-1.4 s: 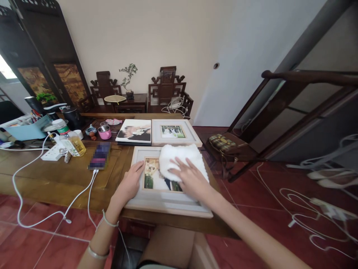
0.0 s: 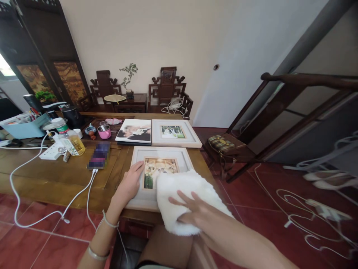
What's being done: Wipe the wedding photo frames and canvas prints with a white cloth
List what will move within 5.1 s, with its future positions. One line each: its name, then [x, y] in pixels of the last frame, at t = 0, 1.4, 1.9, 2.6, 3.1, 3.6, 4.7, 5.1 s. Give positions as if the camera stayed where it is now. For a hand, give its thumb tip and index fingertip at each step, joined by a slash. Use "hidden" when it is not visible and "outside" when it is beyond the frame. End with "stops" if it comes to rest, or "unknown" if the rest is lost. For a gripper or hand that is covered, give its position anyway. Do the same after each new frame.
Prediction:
white fluffy cloth: [189, 200] [159, 161] [204, 185] [159, 152] [195, 147] [209, 201] [202, 204] [188, 154]
left hand: [134, 178]/[146, 164] [139, 169]/[139, 155] [137, 176]/[145, 164] [137, 176]/[149, 168] [135, 176]/[148, 169] [136, 176]/[147, 169] [136, 176]/[147, 165] [136, 176]/[147, 165]
right hand: [210, 230]/[175, 225] [153, 180]/[141, 174] [215, 207]/[193, 209] [160, 164]/[149, 162] [198, 160]/[183, 157] [210, 224]/[193, 221] [213, 236]/[184, 223] [190, 168]/[175, 161]

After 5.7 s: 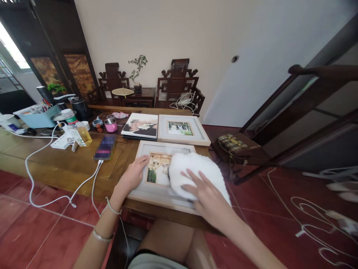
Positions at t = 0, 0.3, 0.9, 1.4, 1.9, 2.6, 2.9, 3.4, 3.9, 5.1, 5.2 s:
white fluffy cloth: [197, 176] [191, 155] [188, 174] [189, 182] [190, 155] [185, 161] [180, 151] [174, 161] [186, 179] [208, 147] [213, 141]
left hand: [139, 169]/[152, 159] [139, 169]/[151, 159] [140, 169]/[151, 159] [140, 169]/[151, 159] [140, 170]/[151, 159] [140, 169]/[151, 159] [140, 168]/[151, 158] [145, 163]/[151, 155] [144, 165]/[150, 156] [141, 168]/[153, 164] [141, 168]/[153, 164]
right hand: [203, 201]/[181, 188] [190, 171]/[176, 164] [191, 194]/[169, 182] [193, 205]/[169, 195] [189, 171]/[173, 162] [195, 180]/[169, 171] [183, 165]/[163, 163] [176, 181]/[154, 170] [188, 199]/[171, 203] [212, 150]/[197, 149] [216, 148]/[202, 143]

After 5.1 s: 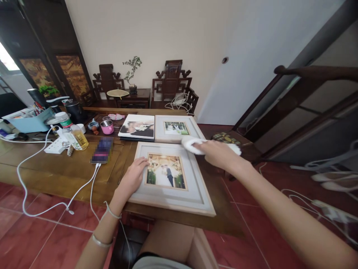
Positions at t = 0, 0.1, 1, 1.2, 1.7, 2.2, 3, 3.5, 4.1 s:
white fluffy cloth: [204, 146] [208, 140] [202, 174] [193, 152] [205, 189] [187, 183] [193, 186] [184, 147] [180, 191]
right hand: [208, 150]/[194, 148] [212, 148]/[198, 143] [209, 195]/[187, 184] [193, 166]/[178, 157] [213, 214]/[188, 208] [188, 206]/[170, 200] [202, 210]/[176, 201] [185, 163]/[170, 153] [191, 218]/[163, 207]

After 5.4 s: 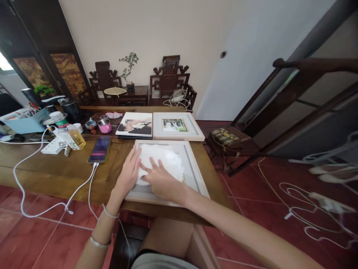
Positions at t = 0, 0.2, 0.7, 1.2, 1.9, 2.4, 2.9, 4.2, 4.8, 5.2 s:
white fluffy cloth: [160, 163] [167, 175] [181, 132] [177, 143] [196, 152] [198, 158] [209, 186] [176, 186] [209, 187] [168, 181]
left hand: [139, 160]/[141, 149] [142, 163]/[144, 153] [136, 169]/[149, 163] [136, 168]/[147, 164] [137, 168]/[149, 163] [137, 169]/[150, 161] [138, 166]/[147, 157] stops
right hand: [154, 183]/[141, 181] [172, 198]/[154, 199] [191, 151]/[175, 144] [182, 153]/[169, 152] [203, 168]/[185, 163] [207, 174]/[187, 167] [220, 212]/[192, 201] [170, 209]/[157, 203] [221, 217]/[195, 210] [162, 202]/[151, 198]

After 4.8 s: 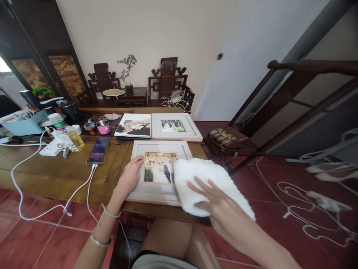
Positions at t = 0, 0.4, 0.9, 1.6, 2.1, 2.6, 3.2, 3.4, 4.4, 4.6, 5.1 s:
white fluffy cloth: [207, 188] [167, 181] [189, 153] [194, 180] [146, 143] [190, 146] [195, 162] [189, 151] [178, 151] [187, 188] [180, 144]
right hand: [219, 216]/[193, 210] [161, 202]/[150, 198] [198, 169]/[179, 162] [221, 202]/[194, 191] [148, 154]/[139, 152] [201, 157]/[183, 155] [210, 181]/[184, 172] [194, 167]/[177, 158] [180, 168]/[164, 164] [202, 214]/[170, 211] [180, 159]/[164, 150]

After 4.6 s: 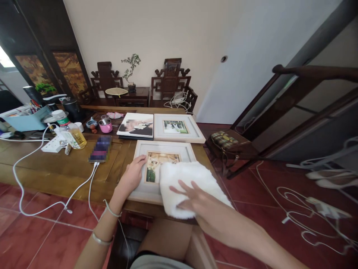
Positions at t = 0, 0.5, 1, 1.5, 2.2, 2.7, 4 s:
white fluffy cloth: [190, 189] [183, 145] [181, 194] [171, 146] [170, 148] [165, 177] [197, 150]
left hand: [139, 168]/[149, 161] [138, 169]/[149, 161] [139, 167]/[149, 160] [138, 168]/[149, 161] [143, 162]/[147, 153] [144, 163]/[147, 154] [138, 169]/[149, 158]
right hand: [205, 216]/[173, 212] [182, 160]/[167, 150] [194, 229]/[162, 218] [175, 159]/[158, 156] [168, 162]/[152, 155] [163, 198]/[148, 196] [207, 162]/[187, 161]

